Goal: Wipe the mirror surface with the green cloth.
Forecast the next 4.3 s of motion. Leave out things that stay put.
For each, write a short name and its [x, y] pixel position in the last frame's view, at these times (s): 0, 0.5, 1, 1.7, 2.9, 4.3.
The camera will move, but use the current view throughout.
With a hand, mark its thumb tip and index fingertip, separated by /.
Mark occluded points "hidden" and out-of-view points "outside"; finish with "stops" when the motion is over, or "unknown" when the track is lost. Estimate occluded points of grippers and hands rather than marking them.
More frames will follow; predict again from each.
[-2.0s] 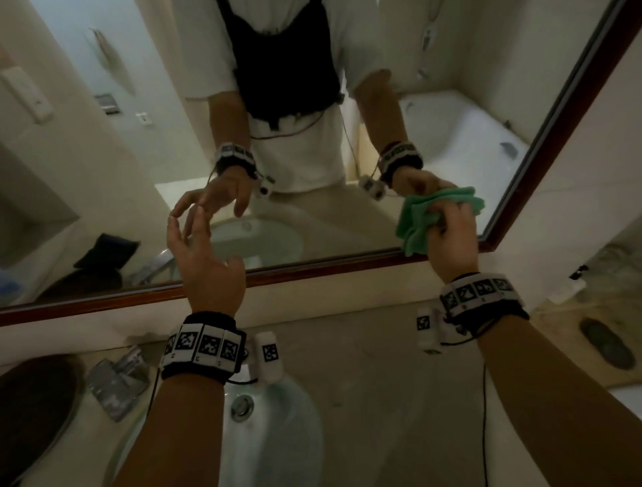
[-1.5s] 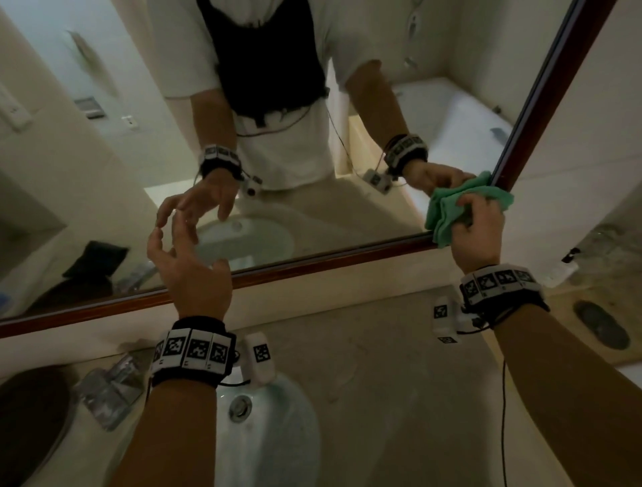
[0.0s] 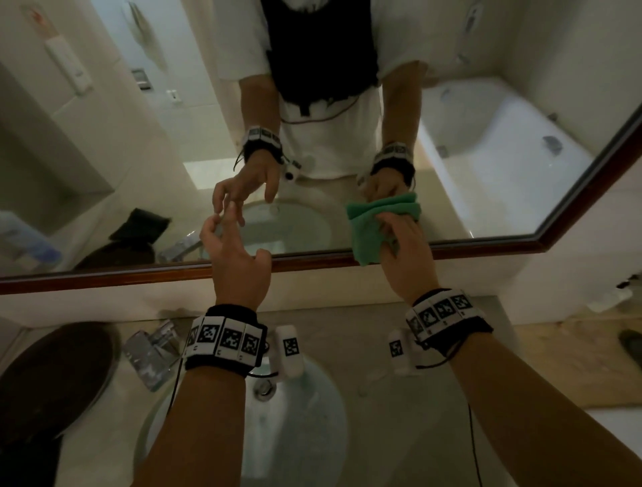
green cloth: [380, 228] [381, 228] [288, 232] [193, 114] outside hidden
left hand: [260, 252]/[235, 205] [264, 253]/[237, 204] [206, 244]/[178, 197] [77, 204]/[39, 140] outside outside
right hand: [383, 243]/[379, 218] [383, 246]/[378, 219] [295, 255]/[282, 219] [193, 149]/[192, 84] outside unknown

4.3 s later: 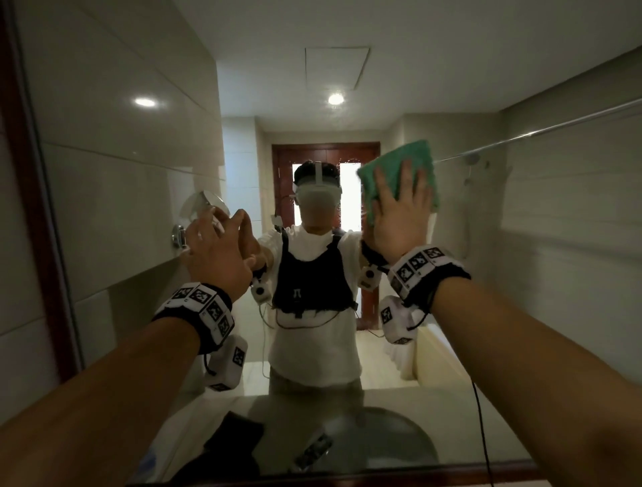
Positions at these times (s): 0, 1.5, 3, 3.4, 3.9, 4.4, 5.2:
green cloth: [398, 179] [337, 185] [312, 152] [232, 238] [239, 216] [268, 212] [109, 219]
left hand: [250, 261]/[238, 215] [227, 277]/[235, 213] [216, 266]/[185, 219] [207, 258]/[183, 221] [240, 242]/[239, 212] [285, 253]/[292, 209] [132, 238]/[113, 204]
right hand: [373, 201]/[378, 168] [317, 217]/[311, 185] [293, 186]/[286, 147] [226, 279]/[204, 255] [245, 242]/[231, 224] [315, 251]/[326, 190] [312, 247]/[324, 187]

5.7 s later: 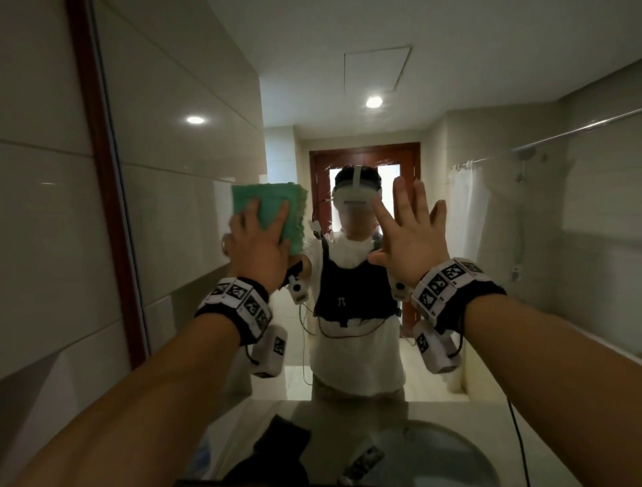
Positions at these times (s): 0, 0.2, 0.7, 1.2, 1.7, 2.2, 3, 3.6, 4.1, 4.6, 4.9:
green cloth: [269, 216] [332, 196] [246, 187] [261, 202] [294, 219] [251, 230] [152, 214] [220, 226] [270, 231] [160, 259] [159, 263]
left hand: [288, 238]/[283, 201] [347, 222]/[349, 186] [270, 206]/[250, 174] [282, 226]/[271, 190] [314, 243]/[301, 206] [272, 256]/[262, 213] [173, 236]/[156, 199] [241, 253]/[231, 210] [287, 259]/[280, 216] [184, 283]/[162, 246] [183, 290]/[163, 254]
right hand: [365, 256]/[378, 194] [366, 256]/[378, 194] [367, 254]/[381, 193] [367, 255]/[383, 194] [368, 253]/[385, 197] [364, 255]/[376, 198] [324, 262]/[344, 192] [328, 264]/[345, 196] [326, 263]/[345, 196] [327, 271]/[346, 208] [342, 301]/[361, 234]

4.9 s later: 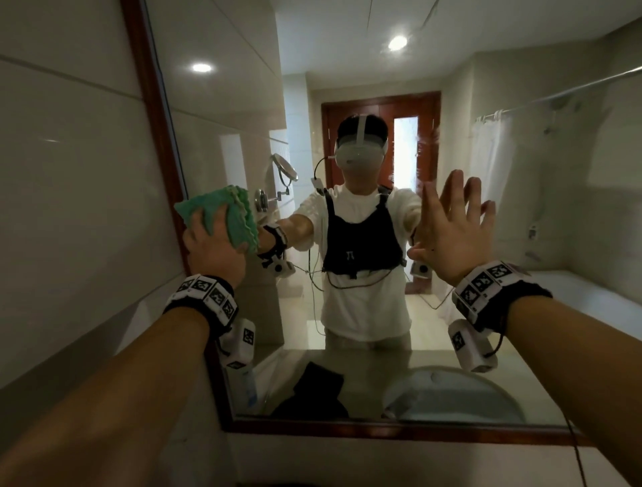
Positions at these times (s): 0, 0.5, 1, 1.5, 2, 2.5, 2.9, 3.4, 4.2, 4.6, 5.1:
green cloth: [218, 217] [275, 219] [335, 207] [257, 205] [385, 188] [443, 198] [444, 198] [521, 175] [533, 220] [555, 236] [403, 279]
left hand: [243, 244]/[220, 207] [299, 254]/[285, 209] [346, 247]/[344, 199] [288, 230]/[261, 193] [402, 228]/[401, 175] [448, 229]/[432, 203] [347, 224]/[335, 187] [334, 240]/[324, 195] [337, 237]/[323, 193] [339, 255]/[325, 217] [335, 258]/[325, 219]
right hand: [407, 253]/[433, 183] [406, 257]/[432, 187] [408, 256]/[434, 188] [406, 255]/[434, 188] [456, 243]/[480, 183] [446, 229]/[439, 201] [427, 228]/[427, 193] [483, 214]/[500, 170] [514, 233]/[520, 210] [537, 244]/[547, 221] [391, 308]/[387, 286]

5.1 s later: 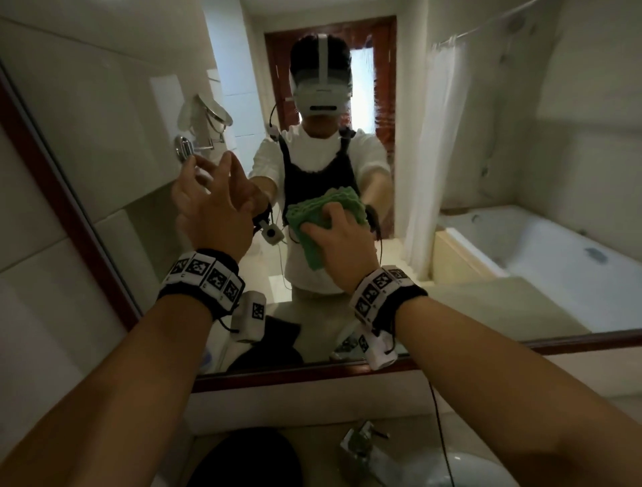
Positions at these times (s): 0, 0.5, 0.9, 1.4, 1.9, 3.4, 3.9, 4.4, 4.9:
green cloth: [325, 223] [452, 207] [417, 217] [340, 222] [447, 173] [251, 199] [249, 204] [246, 207] [138, 234]
left hand: [246, 205]/[226, 159] [247, 207]/[223, 159] [248, 207]/[225, 159] [246, 209]/[225, 159] [249, 209]/[225, 160] [232, 215]/[226, 193] [267, 213]/[258, 194] [268, 226]/[251, 190] [167, 253]/[138, 220]
right hand: [313, 254]/[308, 232] [437, 221]/[443, 199] [404, 231]/[405, 208] [328, 240]/[322, 217] [431, 188]/[439, 157] [238, 225]/[230, 198] [280, 214]/[263, 179] [315, 235]/[326, 187] [313, 240]/[326, 188]

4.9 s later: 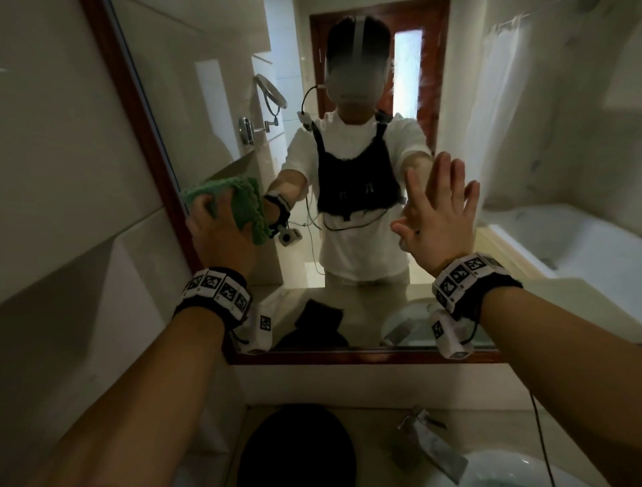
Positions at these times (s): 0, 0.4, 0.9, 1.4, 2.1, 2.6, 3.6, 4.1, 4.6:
green cloth: [227, 208] [222, 218] [331, 198] [255, 239] [341, 239] [235, 268] [323, 233] [346, 221] [391, 219]
left hand: [250, 227]/[228, 194] [244, 238]/[224, 206] [349, 225]/[347, 190] [273, 257]/[248, 229] [360, 268]/[354, 238] [253, 284]/[224, 259] [343, 253]/[324, 221] [368, 243]/[355, 208] [377, 241]/[379, 216]
right hand: [394, 222]/[415, 170] [393, 220]/[415, 171] [394, 221]/[415, 173] [393, 221]/[414, 172] [394, 219]/[415, 174] [393, 219]/[416, 174] [393, 220]/[415, 177] [402, 223]/[414, 178] [397, 252]/[391, 224]

